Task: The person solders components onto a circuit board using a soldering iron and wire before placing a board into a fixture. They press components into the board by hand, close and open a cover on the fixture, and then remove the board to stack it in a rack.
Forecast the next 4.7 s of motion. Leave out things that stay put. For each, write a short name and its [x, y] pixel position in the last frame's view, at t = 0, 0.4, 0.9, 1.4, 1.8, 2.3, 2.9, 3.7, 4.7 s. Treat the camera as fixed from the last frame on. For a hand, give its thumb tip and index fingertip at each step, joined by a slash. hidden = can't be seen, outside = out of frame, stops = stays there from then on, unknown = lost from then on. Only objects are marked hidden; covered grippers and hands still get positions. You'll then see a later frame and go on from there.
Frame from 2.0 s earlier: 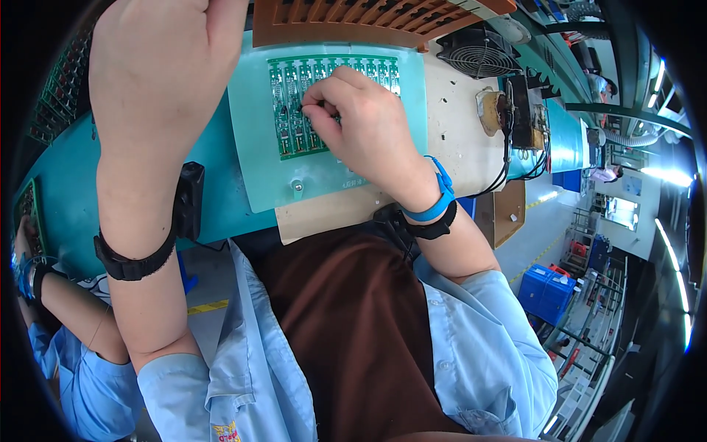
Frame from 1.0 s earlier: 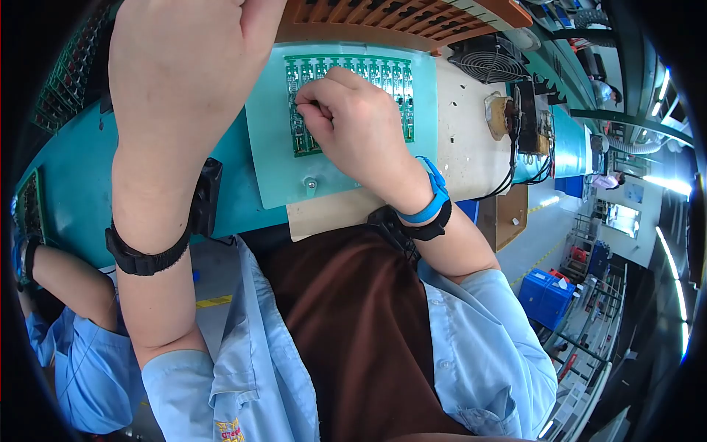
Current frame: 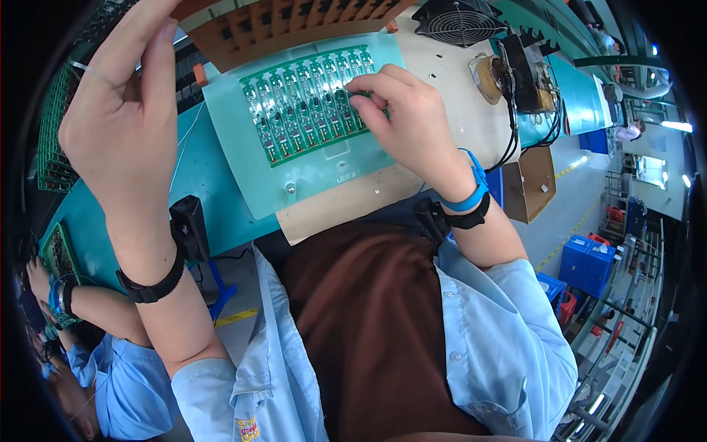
orange hinged fixture cover: [293, 18] [303, 19] [285, 30] [300, 20] [317, 30] [317, 108] [314, 111] [304, 48] hidden
thin silver solder wire: [88, 70] [83, 87] [92, 59] [92, 71] [80, 157] [209, 228] [206, 218] [60, 219] hidden
left hand: [192, 11]/outside [195, 12]/outside [176, 10]/outside [192, 16]/outside [178, 80]/[191, 52] [242, 196]/[263, 177] [245, 200]/[268, 180] [134, 134]/[150, 86] unknown
right hand: [359, 100]/[354, 91] [348, 105]/[345, 95] [274, 114]/[273, 109] [284, 121]/[280, 115] [413, 108]/[406, 104] [400, 134]/[400, 117] [399, 137]/[398, 112] [381, 88]/[377, 80] [348, 97]/[347, 93]

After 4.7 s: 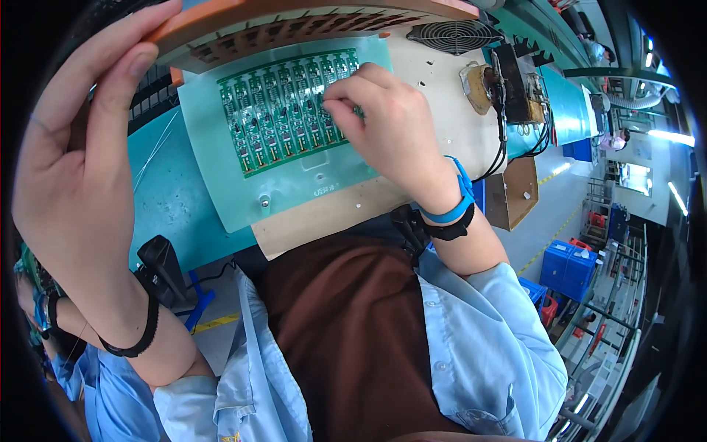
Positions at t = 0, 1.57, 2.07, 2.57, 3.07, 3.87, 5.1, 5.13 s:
orange hinged fixture cover: hidden hidden hidden [304, 24] [285, 29] [297, 27] stops
thin silver solder wire: hidden hidden hidden [56, 100] [56, 102] [56, 100] [41, 181] [41, 180]
right hand: [335, 103]/[334, 99] [294, 110]/[291, 105] [293, 110]/[292, 105] [279, 114]/[275, 109] [268, 119]/[264, 114] [276, 120]/[269, 111] [346, 101]/[342, 94] [346, 101]/[341, 94]

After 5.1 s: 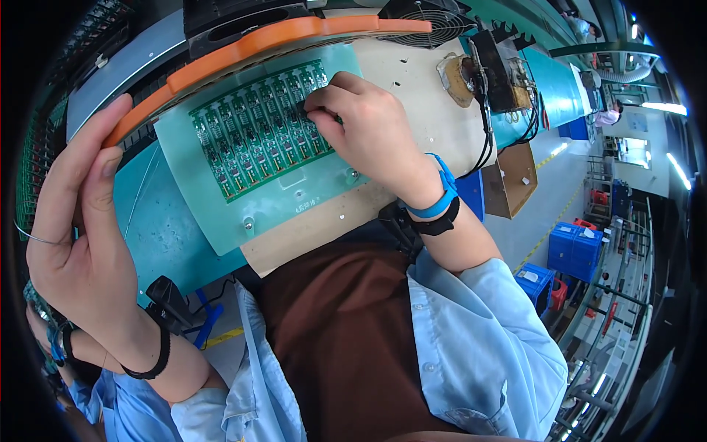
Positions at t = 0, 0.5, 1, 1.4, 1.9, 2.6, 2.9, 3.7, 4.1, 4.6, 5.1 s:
orange hinged fixture cover: [245, 52] [244, 50] [245, 53] [247, 54] [249, 56] [247, 60] [248, 62] [244, 64] [247, 69] [291, 137] [284, 137]
thin silver solder wire: [42, 239] [39, 241] [42, 240] [42, 239] [43, 237] [44, 242] [45, 244] [46, 246] [47, 248] [158, 264] [190, 234]
right hand: [318, 113]/[313, 107] [317, 112]/[309, 108] [312, 113]/[307, 107] [302, 117]/[297, 114] [322, 104]/[316, 100] [317, 112]/[312, 111] [320, 112]/[313, 109] [326, 110]/[323, 104] [351, 106]/[348, 98] [374, 149]/[365, 138] [363, 155]/[359, 136]

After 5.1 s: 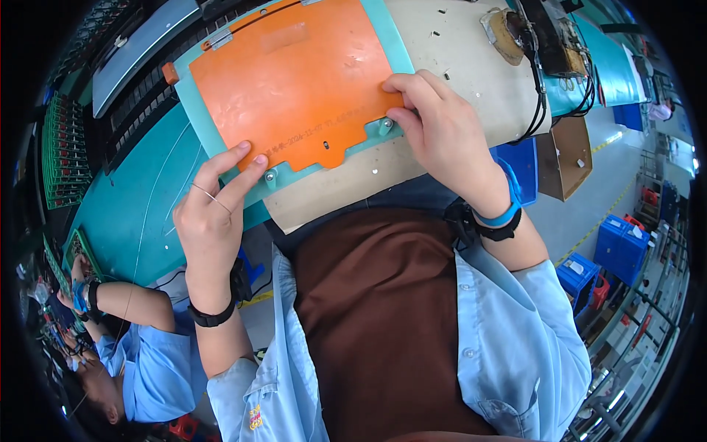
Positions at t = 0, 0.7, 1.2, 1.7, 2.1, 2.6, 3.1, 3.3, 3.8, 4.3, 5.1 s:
orange hinged fixture cover: [296, 86] [263, 99] [263, 99] [263, 99] [263, 99] [286, 84] [510, 294] hidden hidden hidden hidden
green fixture base plate: [295, 95] [295, 95] [295, 95] [295, 95] [295, 95] [278, 78] [276, 149] [324, 136] [338, 113] [318, 89] [316, 87]
green circuit board panel: hidden hidden hidden hidden hidden hidden [261, 101] [320, 104] [337, 112] [318, 91] [317, 80]
thin silver solder wire: [210, 197] [246, 155] [232, 154] [225, 158] [173, 177] [134, 176] [263, 298] [362, 241] [199, 158] [201, 137] [300, 150]
left hand: [242, 184]/[263, 162] [252, 180]/[268, 155] [240, 179]/[254, 148] [243, 179]/[253, 148] [223, 155]/[181, 131] [184, 136]/[163, 97] [315, 288]/[364, 308] [374, 247]/[421, 238] [239, 167]/[228, 154] [242, 142]/[240, 140] [355, 189]/[334, 128]
right hand: [397, 109]/[391, 87] [385, 94]/[373, 77] [277, 147]/[239, 134] [270, 145]/[235, 126] [402, 67]/[401, 32] [403, 73]/[407, 35] [501, 41]/[408, 16] [468, 62]/[405, 30] [448, 82]/[397, 45] [394, 64]/[377, 28] [367, 139]/[344, 117]

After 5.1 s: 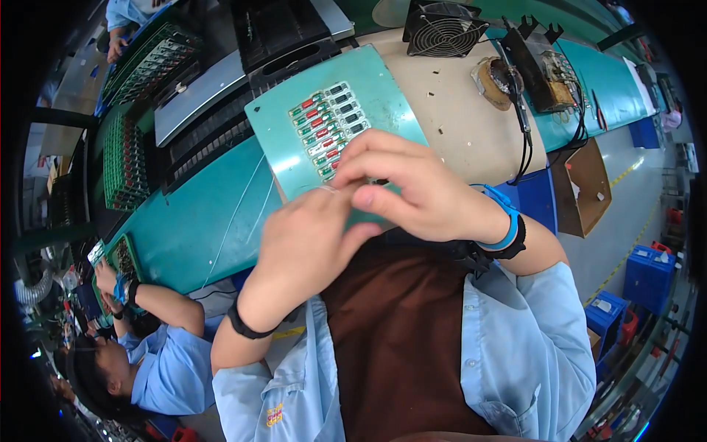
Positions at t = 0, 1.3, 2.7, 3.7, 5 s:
thin silver solder wire: [323, 189] [277, 213] [210, 201] [176, 202] [212, 106]
black-handled soldering iron: [515, 91] [515, 91] [515, 91] [555, 123] [357, 117]
left hand: [363, 221]/[348, 175] [345, 205]/[347, 201] [227, 190]/[222, 188] [193, 193]/[188, 187] [246, 98]/[243, 90]
right hand: [366, 182]/[350, 167] [384, 203]/[391, 210] [528, 112]/[502, 94] [578, 173]/[561, 122] [370, 172]/[376, 131]

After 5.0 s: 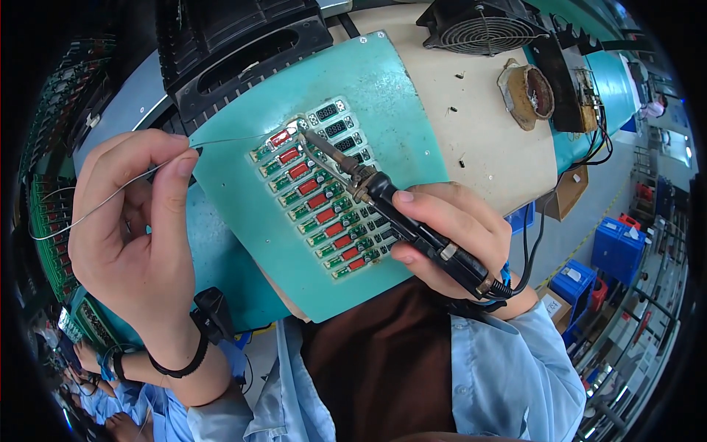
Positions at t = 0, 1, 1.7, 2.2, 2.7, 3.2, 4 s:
thin silver solder wire: [124, 188] [133, 177] [133, 177] [131, 175] [134, 166] [141, 164] [145, 185]
black-handled soldering iron: [389, 201] [383, 201] [383, 201] [383, 201] [381, 200] [386, 208] [395, 222]
left hand: [176, 152]/[168, 142] [175, 158]/[174, 138] [173, 155]/[176, 136] [171, 153]/[174, 133] [171, 147]/[175, 131] [183, 145]/[186, 129] [181, 166]/[183, 148]

